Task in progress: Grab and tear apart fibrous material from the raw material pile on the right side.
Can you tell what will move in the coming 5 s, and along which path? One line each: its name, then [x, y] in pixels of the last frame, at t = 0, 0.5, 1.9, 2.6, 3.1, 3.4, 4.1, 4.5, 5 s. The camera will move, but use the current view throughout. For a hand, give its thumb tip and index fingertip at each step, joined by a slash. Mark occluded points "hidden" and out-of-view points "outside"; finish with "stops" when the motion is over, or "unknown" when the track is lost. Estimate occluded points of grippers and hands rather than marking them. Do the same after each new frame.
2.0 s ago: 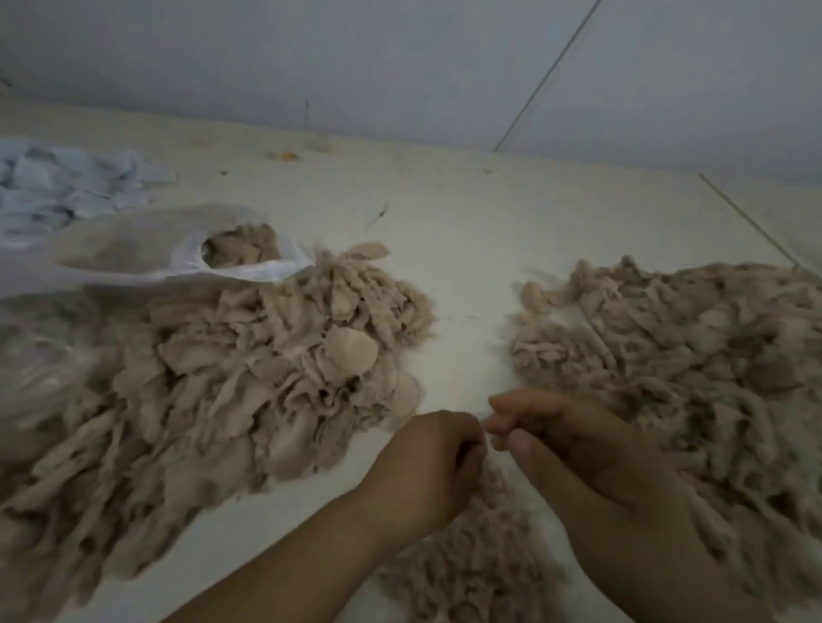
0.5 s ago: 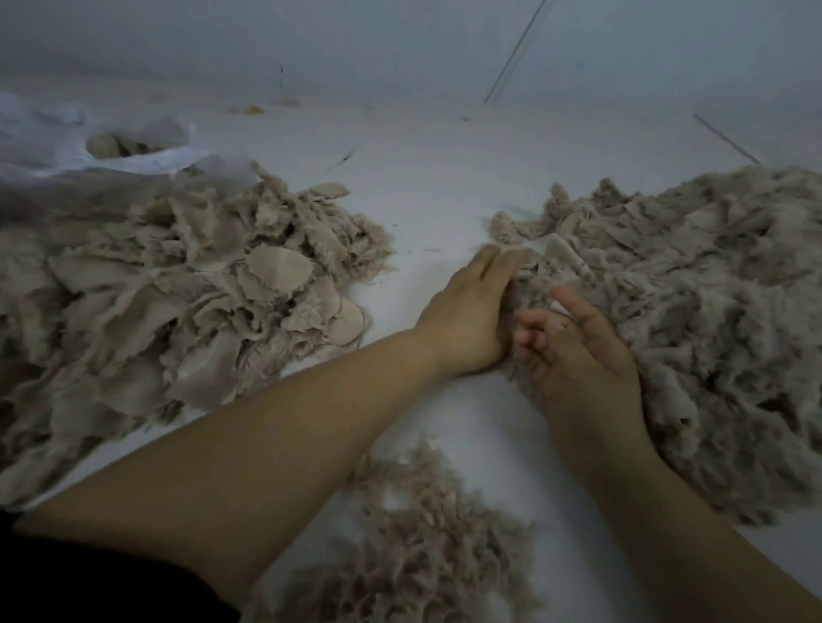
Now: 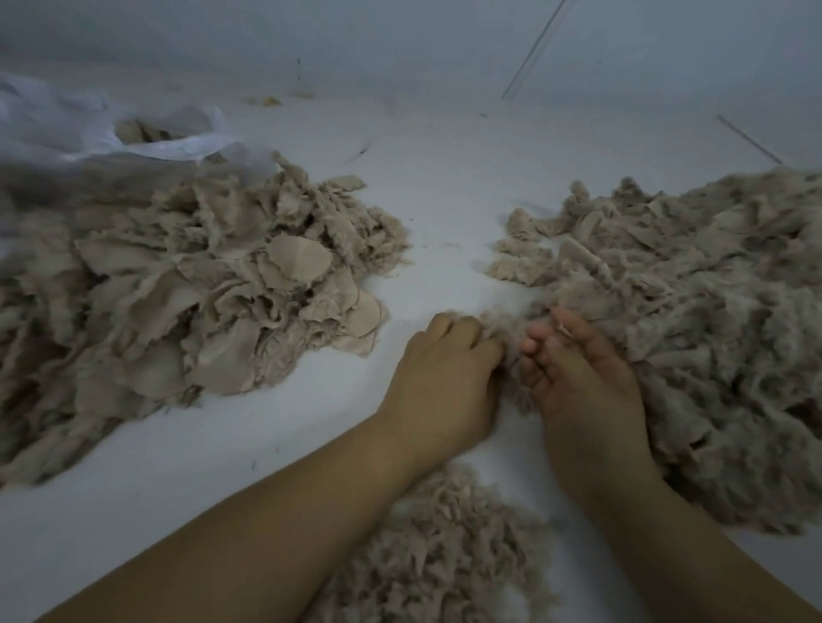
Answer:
clump of beige fibrous scraps: [511, 347] [457, 379] [447, 403] [447, 403] [447, 403] [447, 403] [447, 403] [447, 403] [455, 386]
rounded beige fabric scrap: hidden hidden [419, 321] [439, 340] [459, 343] [444, 328] [457, 334] [275, 247] [275, 247]
left hand: [490, 372]/[485, 367] [431, 373]/[438, 323] [404, 305]/[417, 322] [423, 311]/[407, 324] [456, 318]/[452, 335] [455, 315]/[444, 321] [438, 320]/[441, 340] [395, 307]/[390, 295] [412, 355]/[415, 346]
right hand: [550, 336]/[550, 308] [515, 324]/[532, 293] [484, 331]/[479, 340] [468, 321]/[463, 349] [469, 319]/[455, 335] [464, 320]/[449, 342] [477, 308]/[465, 336] [457, 330]/[457, 336] [474, 352]/[449, 342]

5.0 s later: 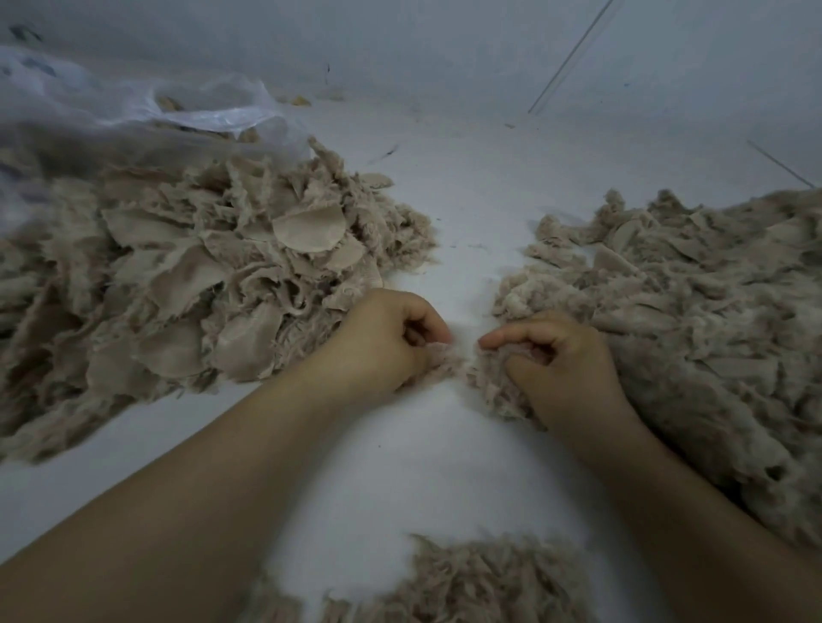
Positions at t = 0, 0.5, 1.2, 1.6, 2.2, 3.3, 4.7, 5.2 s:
frayed beige fabric scrap: hidden [489, 338] [467, 343] [481, 348] [471, 333] [331, 237] stops
oval beige fabric scrap: hidden hidden hidden hidden hidden [495, 348] [470, 362] [489, 336]
left hand: [441, 354]/[445, 344] [436, 294]/[435, 304] [460, 311]/[459, 327] [456, 310]/[464, 330] [437, 305]/[446, 312] [471, 340]/[475, 348] [463, 305]/[466, 327] [469, 398]/[458, 431]
right hand: [506, 355]/[484, 340] [499, 339]/[507, 362] [485, 334]/[485, 355] [498, 316]/[490, 345] [488, 334]/[517, 368] [487, 361]/[475, 330] [476, 343]/[472, 355] [509, 314]/[500, 355]

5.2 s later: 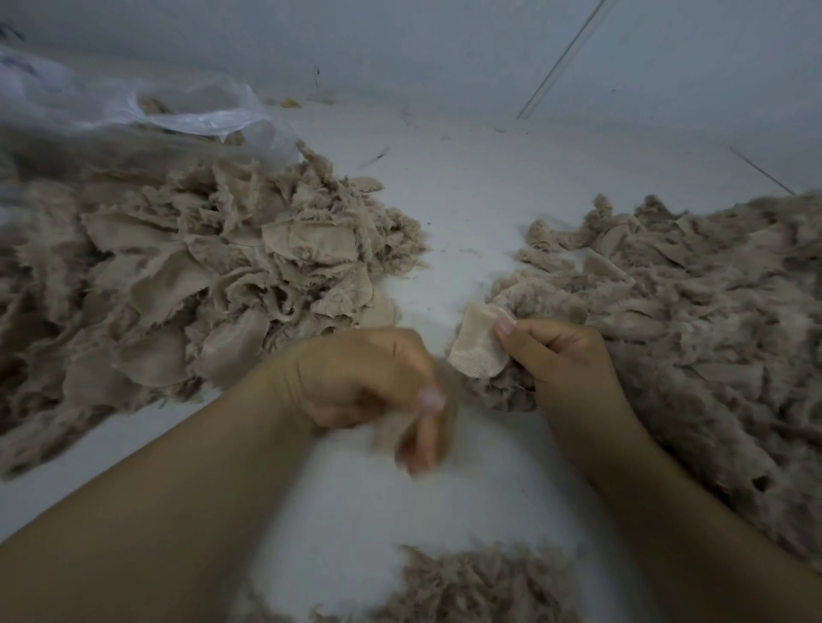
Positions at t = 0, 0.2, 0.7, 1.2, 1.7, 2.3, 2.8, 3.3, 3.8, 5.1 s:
beige fabric scrap: hidden hidden hidden hidden hidden hidden [489, 335] [484, 327] [478, 316] [490, 344]
left hand: [459, 406]/[449, 439] [475, 368]/[456, 391] [491, 393]/[453, 405] [493, 342]/[465, 342] [423, 297]/[391, 262] [460, 352]/[463, 332] [499, 347]/[487, 323] [455, 318]/[470, 327] [456, 311]/[461, 313] [475, 310]/[475, 319]
right hand: [499, 320]/[491, 360] [492, 321]/[484, 355] [502, 321]/[476, 335] [497, 321]/[480, 363] [501, 315]/[484, 327] [495, 334]/[485, 331] [503, 332]/[498, 364] [486, 333]/[481, 343] [469, 344]/[509, 366] [512, 314]/[487, 348]

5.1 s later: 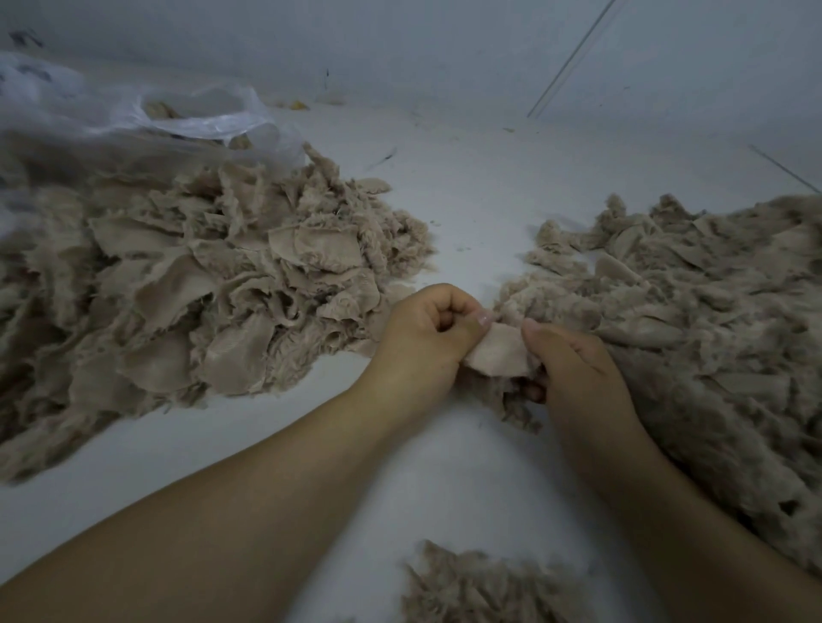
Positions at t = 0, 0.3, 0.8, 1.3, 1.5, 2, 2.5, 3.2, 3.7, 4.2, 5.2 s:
beige fabric scrap: [498, 351] [497, 363] [475, 323] hidden hidden hidden hidden hidden hidden hidden hidden
fuzzy beige fabric scrap: hidden hidden hidden [468, 331] [477, 349] [504, 356] [491, 345] [484, 341] [477, 344] [493, 344] [458, 347]
left hand: [483, 315]/[483, 324] [489, 311]/[491, 322] [443, 285]/[448, 316] [492, 343]/[476, 312] [453, 314]/[458, 321] [472, 305]/[472, 320] [479, 318]/[469, 312] [465, 316]/[471, 313] [452, 306]/[459, 305] [504, 328]/[477, 332] [445, 322]/[444, 310]
right hand: [521, 319]/[495, 356] [498, 324]/[488, 365] [506, 321]/[500, 367] [493, 341]/[485, 338] [495, 360]/[488, 328] [551, 343]/[521, 335] [491, 348]/[489, 361] [484, 342]/[468, 332] [510, 325]/[508, 331] [477, 353]/[489, 365] [490, 336]/[500, 373]

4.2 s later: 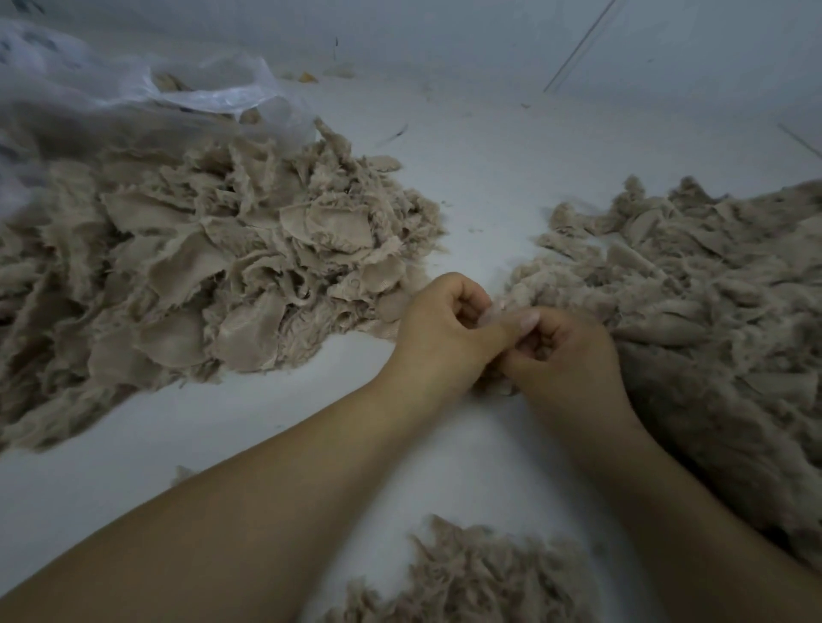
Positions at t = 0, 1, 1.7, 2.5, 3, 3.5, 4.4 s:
fuzzy beige fabric scrap: [503, 328] [469, 330] [476, 339] [493, 333] [465, 285] [435, 233] [435, 233]
flat beige fabric scrap: hidden hidden hidden hidden [507, 360] [516, 343] [487, 340]
left hand: [515, 311]/[487, 315] [455, 305]/[455, 292] [480, 311]/[483, 304] [484, 317]/[462, 339] [449, 275]/[447, 289] [494, 323]/[491, 335] [453, 290]/[455, 306]
right hand: [487, 336]/[498, 348] [500, 319]/[509, 356] [501, 316]/[505, 356] [528, 303]/[508, 344] [522, 304]/[508, 332] [529, 300]/[501, 314] [512, 312]/[516, 343]

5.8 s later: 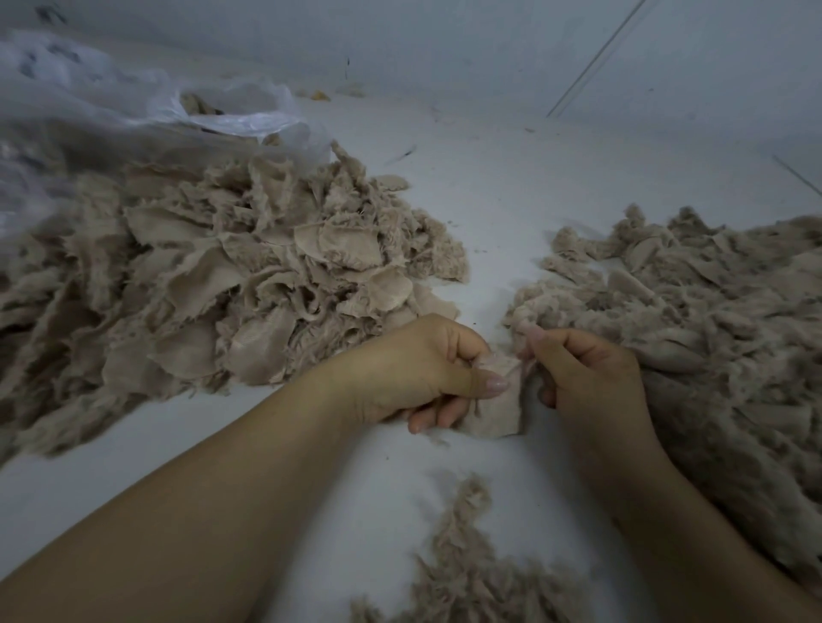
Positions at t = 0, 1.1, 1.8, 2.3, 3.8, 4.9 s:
fuzzy beige fabric scrap: hidden [499, 341] [459, 312] hidden hidden hidden
small beige fabric scrap: hidden hidden [511, 340] [502, 341] [518, 355] [505, 347]
left hand: [499, 383]/[471, 395] [477, 315]/[484, 341] [464, 302]/[452, 319] [483, 327]/[479, 348] [514, 375]/[492, 380] [513, 345]/[492, 360]
right hand: [531, 325]/[526, 358] [497, 346]/[511, 381] [533, 328]/[540, 374] [521, 331]/[512, 371] [530, 330]/[519, 368] [522, 332]/[517, 365]

